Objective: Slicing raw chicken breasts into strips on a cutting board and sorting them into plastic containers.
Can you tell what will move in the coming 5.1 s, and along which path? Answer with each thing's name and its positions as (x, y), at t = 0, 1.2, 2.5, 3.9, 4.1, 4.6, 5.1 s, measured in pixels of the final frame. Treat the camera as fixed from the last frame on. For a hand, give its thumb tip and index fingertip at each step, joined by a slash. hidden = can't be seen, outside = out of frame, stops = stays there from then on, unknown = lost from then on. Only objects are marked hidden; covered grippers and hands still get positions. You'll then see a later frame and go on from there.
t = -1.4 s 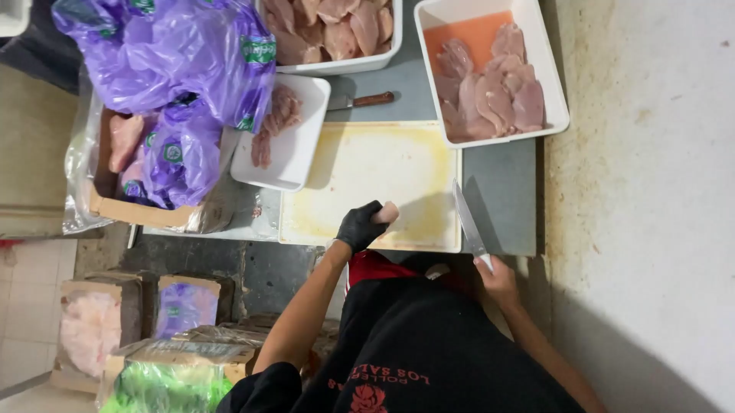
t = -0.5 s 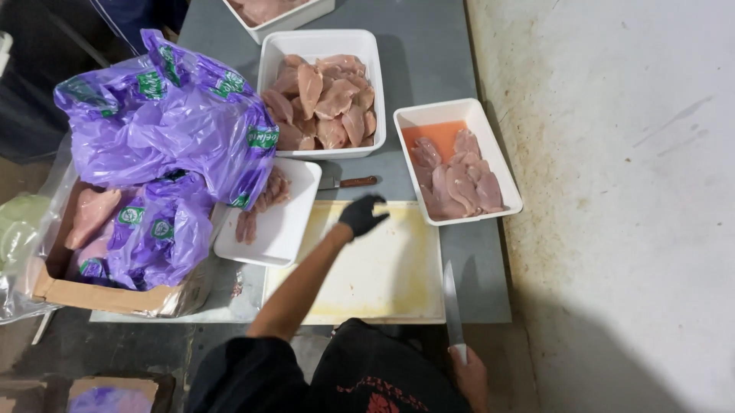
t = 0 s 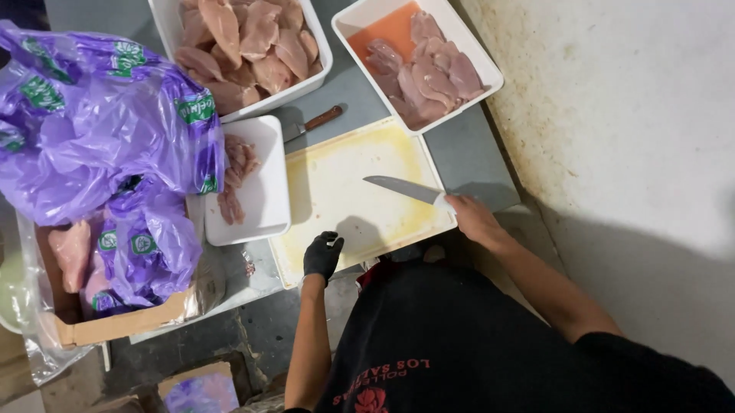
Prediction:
raw chicken breast: (465, 76) hidden (472, 64) (352, 182) (350, 178) stops
left hand: (344, 240)/(336, 237) (411, 251)/(402, 241) (479, 68)/(459, 65) (367, 217)/(347, 204) (358, 209)/(347, 192) (354, 198)/(347, 201) (343, 190)/(344, 192)
right hand: (455, 215)/(445, 195) (591, 322)/(545, 271) (561, 203)/(522, 188) (481, 252)/(466, 241) (467, 249)/(455, 236) (436, 232)/(431, 221) (458, 205)/(448, 195)

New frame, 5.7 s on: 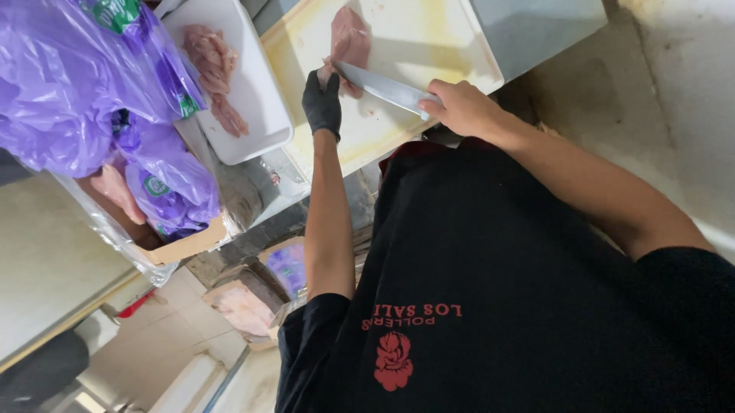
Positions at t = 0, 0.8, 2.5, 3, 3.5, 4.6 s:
large white-handled knife: (393, 92) (437, 131) (493, 87) (496, 73) (468, 73) (486, 23)
narrow raw chicken strip: (330, 73) (309, 94) hidden hidden hidden (308, 66)
left hand: (334, 75)/(332, 79) (293, 82)/(305, 82) unknown
right hand: (422, 103)/(435, 108) (467, 140)/(480, 139) (500, 89)/(502, 91) (507, 82)/(499, 70) (493, 93)/(488, 68) (510, 63)/(524, 31)

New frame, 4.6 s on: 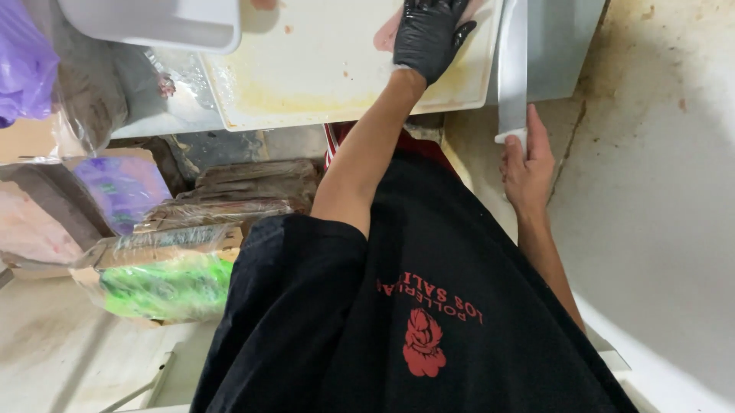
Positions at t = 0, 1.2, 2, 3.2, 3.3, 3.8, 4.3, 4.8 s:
large white-handled knife: (512, 86) (484, 114) (446, 70) (492, 81) (492, 76) (506, 43) (504, 80) (491, 87)
raw chicken breast: hidden (434, 35) (465, 42) (461, 21) (467, 20) (489, 27) stops
small chicken scrap: hidden hidden (429, 54) (192, 7) stops
right hand: (510, 135)/(529, 108) (501, 153)/(506, 126) (465, 111)/(462, 80) (500, 131)/(496, 125) (498, 125)/(494, 123) (514, 80)/(505, 100) (512, 107)/(508, 126) (497, 108)/(498, 126)

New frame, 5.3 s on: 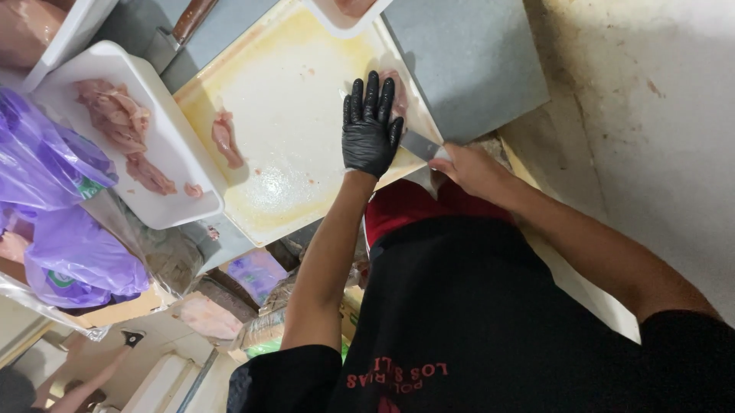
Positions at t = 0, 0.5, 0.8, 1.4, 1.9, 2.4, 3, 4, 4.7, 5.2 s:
large white-handled knife: (419, 146) (419, 162) (420, 177) (422, 220) (439, 205) (405, 167) (399, 190) (357, 201) (410, 184) (414, 181)
raw chicken breast: (392, 101) (395, 104) (398, 106) (398, 121) (385, 113) (377, 115) stops
thin raw chicken slice: hidden hidden hidden hidden (353, 121) (331, 122) (307, 133) (254, 185) (210, 178) hidden
left hand: (398, 117)/(389, 81) (404, 119)/(393, 82) (404, 119)/(392, 81) (406, 114)/(376, 96) (345, 90)/(340, 82) (302, 112)/(301, 97) (279, 126)/(278, 109) (252, 179)/(249, 169) (214, 183)/(217, 172) outside
right hand: (431, 165)/(440, 166) (435, 181)/(444, 186) (436, 196)/(453, 204) (456, 242)/(462, 242) (469, 227)/(482, 226) (437, 197)/(453, 198) (427, 226)/(437, 221) (388, 236)/(411, 223) (431, 225)/(439, 229) (427, 223)/(438, 233)

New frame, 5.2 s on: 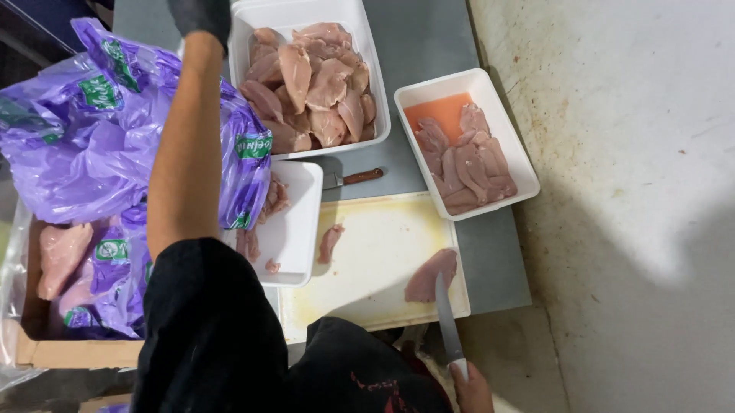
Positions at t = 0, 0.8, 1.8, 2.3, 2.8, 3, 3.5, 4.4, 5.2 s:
large white-handled knife: (448, 325) (424, 296) (439, 323) (382, 325) (410, 318) (425, 341) (398, 369) (418, 359) (415, 358)
left hand: (270, 31)/(266, 16) (331, 344)/(329, 341) outside outside outside outside outside outside outside
right hand: (454, 361)/(455, 378) (447, 331)/(453, 324) (457, 356)/(454, 338) (411, 356)/(416, 343) (434, 310)/(433, 300) (433, 331)/(432, 319) (378, 352)/(376, 353) (405, 355)/(405, 329) (407, 355)/(410, 329)

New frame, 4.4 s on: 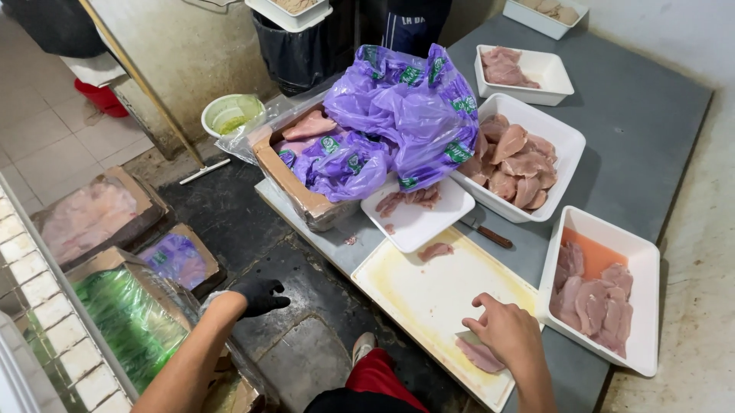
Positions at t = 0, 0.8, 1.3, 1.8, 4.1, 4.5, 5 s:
large white-handled knife: (470, 337) (468, 334) (467, 334) (467, 335) hidden (514, 289) (473, 308)
left hand: (289, 301)/(282, 291) (293, 302)/(287, 290) (287, 302)/(279, 291) (282, 300)/(273, 289) (267, 294)/(254, 286) (273, 293)/(262, 286) (274, 292)/(262, 282)
right hand: (465, 322)/(478, 310) (467, 323)/(481, 313) (469, 323)/(480, 314) (476, 312)/(478, 313) unknown

